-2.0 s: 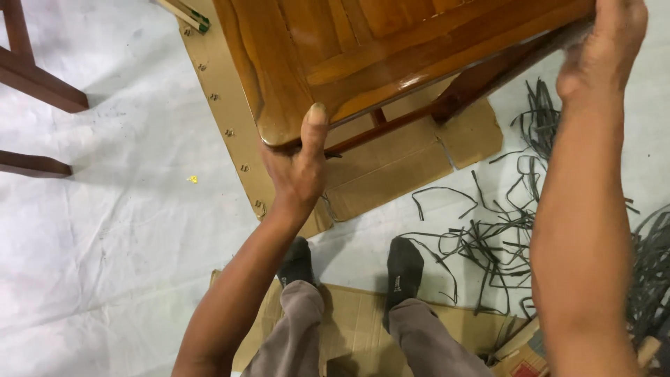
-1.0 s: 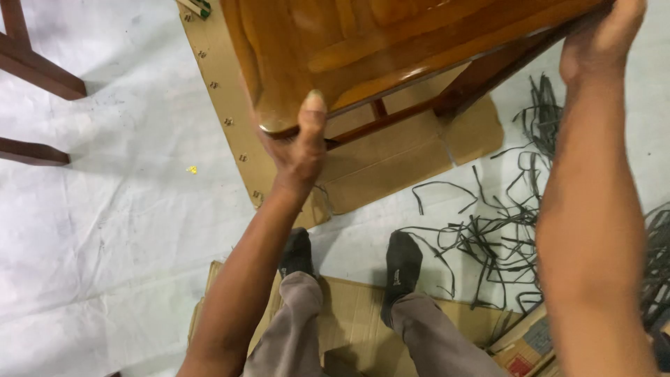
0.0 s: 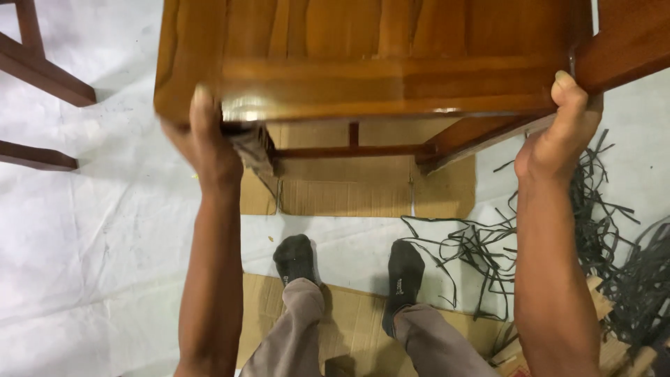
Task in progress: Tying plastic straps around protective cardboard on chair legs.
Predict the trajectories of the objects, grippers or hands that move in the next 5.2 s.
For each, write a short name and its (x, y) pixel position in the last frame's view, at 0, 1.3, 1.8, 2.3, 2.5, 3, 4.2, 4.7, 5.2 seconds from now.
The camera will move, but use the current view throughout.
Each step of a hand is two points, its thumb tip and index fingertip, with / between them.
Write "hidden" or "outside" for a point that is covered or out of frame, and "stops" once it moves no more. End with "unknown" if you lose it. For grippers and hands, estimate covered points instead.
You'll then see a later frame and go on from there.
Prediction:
glossy wooden chair: (377, 47) (370, 87) stops
wide curved cardboard strip: hidden (589, 164) (552, 168) (534, 172) stops
left hand: (200, 97)/(176, 79) (354, 188)/(341, 157) (348, 196)/(338, 165) (357, 214)/(350, 181) (367, 250)/(377, 225) (360, 261)/(369, 239) (352, 253)/(357, 243) stops
right hand: (564, 86)/(568, 71) (632, 167)/(636, 159) (549, 186)/(538, 179) (521, 224)/(523, 221) (511, 229)/(513, 225) (511, 240)/(512, 235) outside outside (641, 371)/outside

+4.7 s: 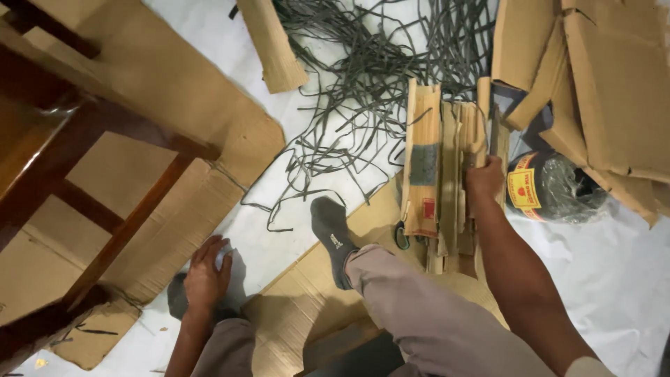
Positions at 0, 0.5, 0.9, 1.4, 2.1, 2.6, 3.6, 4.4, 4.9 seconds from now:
narrow folded cardboard strip: (481, 152) (514, 84) (388, 86) (256, 171) (179, 221) (145, 264) (88, 238) (120, 224) (119, 225)
left hand: (230, 255)/(225, 242) (228, 253)/(223, 240) (228, 249)/(224, 237) (228, 247)/(225, 235) (210, 254)/(204, 232) (158, 261)/(160, 248) (97, 255)/(73, 249) (141, 238)/(95, 222) (136, 238)/(95, 224)
right hand: (478, 161)/(493, 158) (492, 119)/(508, 116) (398, 112)/(391, 117) (298, 175)/(287, 184) (229, 239)/(237, 235) (214, 222)/(197, 210) (162, 194)/(158, 176) (182, 191)/(169, 173) (179, 193)/(164, 174)

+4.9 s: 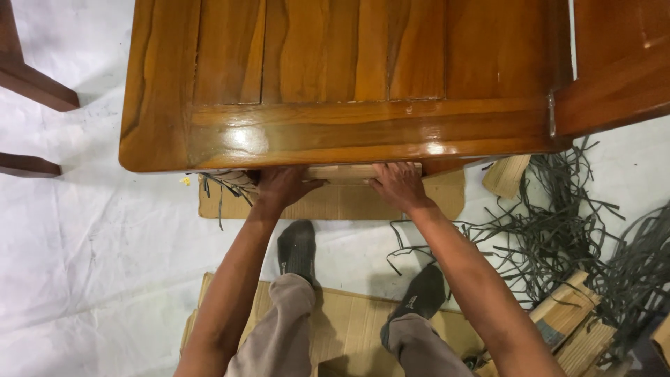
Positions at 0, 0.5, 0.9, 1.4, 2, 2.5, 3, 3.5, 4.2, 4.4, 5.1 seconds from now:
narrow folded cardboard strip: (337, 172) (338, 172) (338, 173) (343, 176) (343, 174) (362, 173) (362, 173) (362, 173) (362, 173) (362, 173) (364, 180)
black plastic strap: hidden hidden hidden hidden hidden hidden hidden (491, 205) (412, 218) (402, 215) (408, 223)
left hand: (323, 184)/(313, 154) (324, 185)/(315, 152) (325, 185)/(312, 151) (327, 185)/(312, 155) (323, 187)/(308, 160) (391, 223)/(393, 211) (388, 258)/(391, 252) (387, 253)/(390, 248) (400, 232)/(402, 220) (386, 223)/(390, 219) (405, 199)/(411, 180)
right hand: (369, 182)/(375, 164) (367, 182)/(374, 162) (366, 182)/(376, 164) (366, 184)/(377, 165) (376, 195)/(383, 165) (408, 223)/(416, 199) (460, 234)/(474, 217) (486, 218)/(492, 207) (406, 242)/(407, 237) (397, 241)/(399, 237) (415, 223)/(413, 228)

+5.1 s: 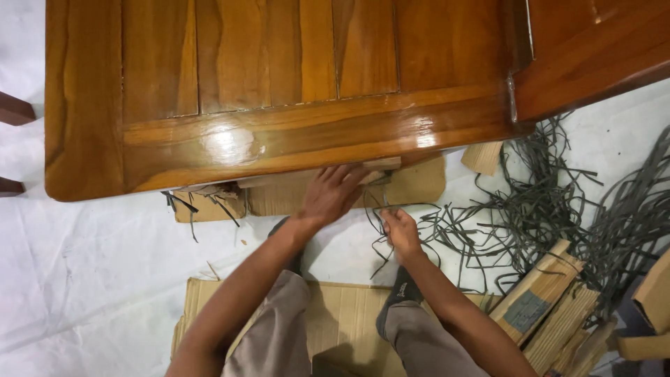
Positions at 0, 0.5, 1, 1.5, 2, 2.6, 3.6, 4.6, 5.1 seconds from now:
black plastic strap: (377, 213) (373, 201) (370, 197) (369, 195) (369, 192) (367, 188) (375, 177) (377, 170) (378, 168)
left hand: (362, 189)/(366, 169) (363, 173)/(365, 150) (374, 156)/(373, 145) (371, 147)/(372, 136) (365, 145)/(362, 130) (376, 151)/(379, 138) (374, 150)/(375, 139) (379, 157)/(381, 149) (379, 162)/(382, 155)
right hand: (383, 211)/(383, 216) (374, 180)/(369, 181) (375, 170)/(372, 165) (370, 169)/(367, 164) (371, 172)/(364, 168) (381, 170)/(375, 166) (389, 179)/(388, 175) (383, 184)/(379, 169) (381, 175)/(381, 170)

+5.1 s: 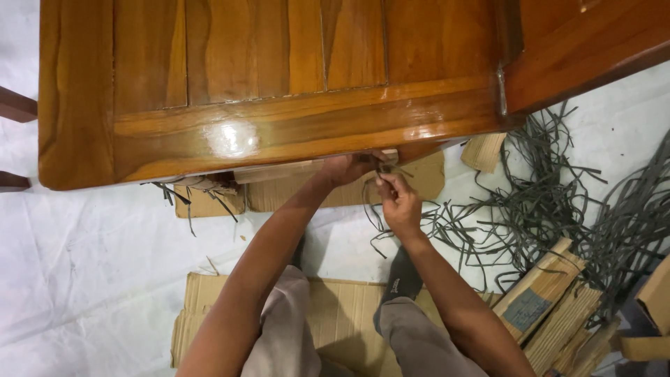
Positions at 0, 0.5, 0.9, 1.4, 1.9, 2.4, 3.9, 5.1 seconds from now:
left hand: (379, 166)/(382, 159) (380, 170)/(382, 162) (377, 160)/(378, 150) (378, 159)/(379, 152) (381, 167)/(381, 157) (379, 168)/(377, 159) (362, 145)/(362, 137) (371, 147)/(377, 148)
right hand: (380, 180)/(381, 175) (386, 167)/(390, 162) (385, 165)/(395, 167) (381, 167)/(386, 164) (389, 163)/(390, 166) (390, 165)/(394, 164) (391, 179)/(392, 178) (380, 162)/(380, 155)

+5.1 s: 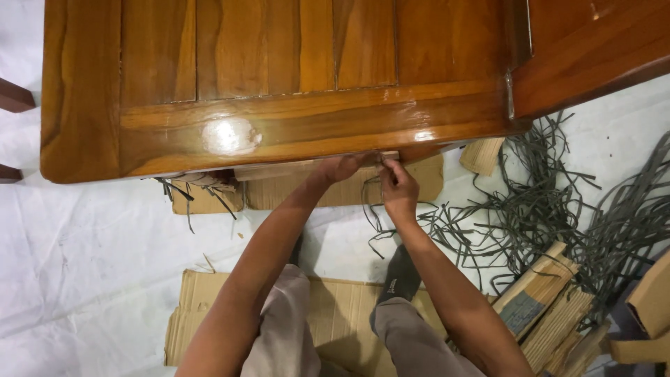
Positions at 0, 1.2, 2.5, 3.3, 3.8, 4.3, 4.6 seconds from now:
left hand: (372, 150)/(379, 152) (381, 167)/(378, 155) (380, 165)/(379, 151) (379, 160)/(376, 148) (380, 166)/(380, 153) (379, 157)/(374, 147) (377, 153)/(372, 147)
right hand: (381, 166)/(382, 159) (389, 163)/(394, 164) (385, 167)/(388, 157) (383, 166)/(382, 163) (388, 164)/(385, 162) (385, 168)/(384, 168) (386, 176)/(384, 179)

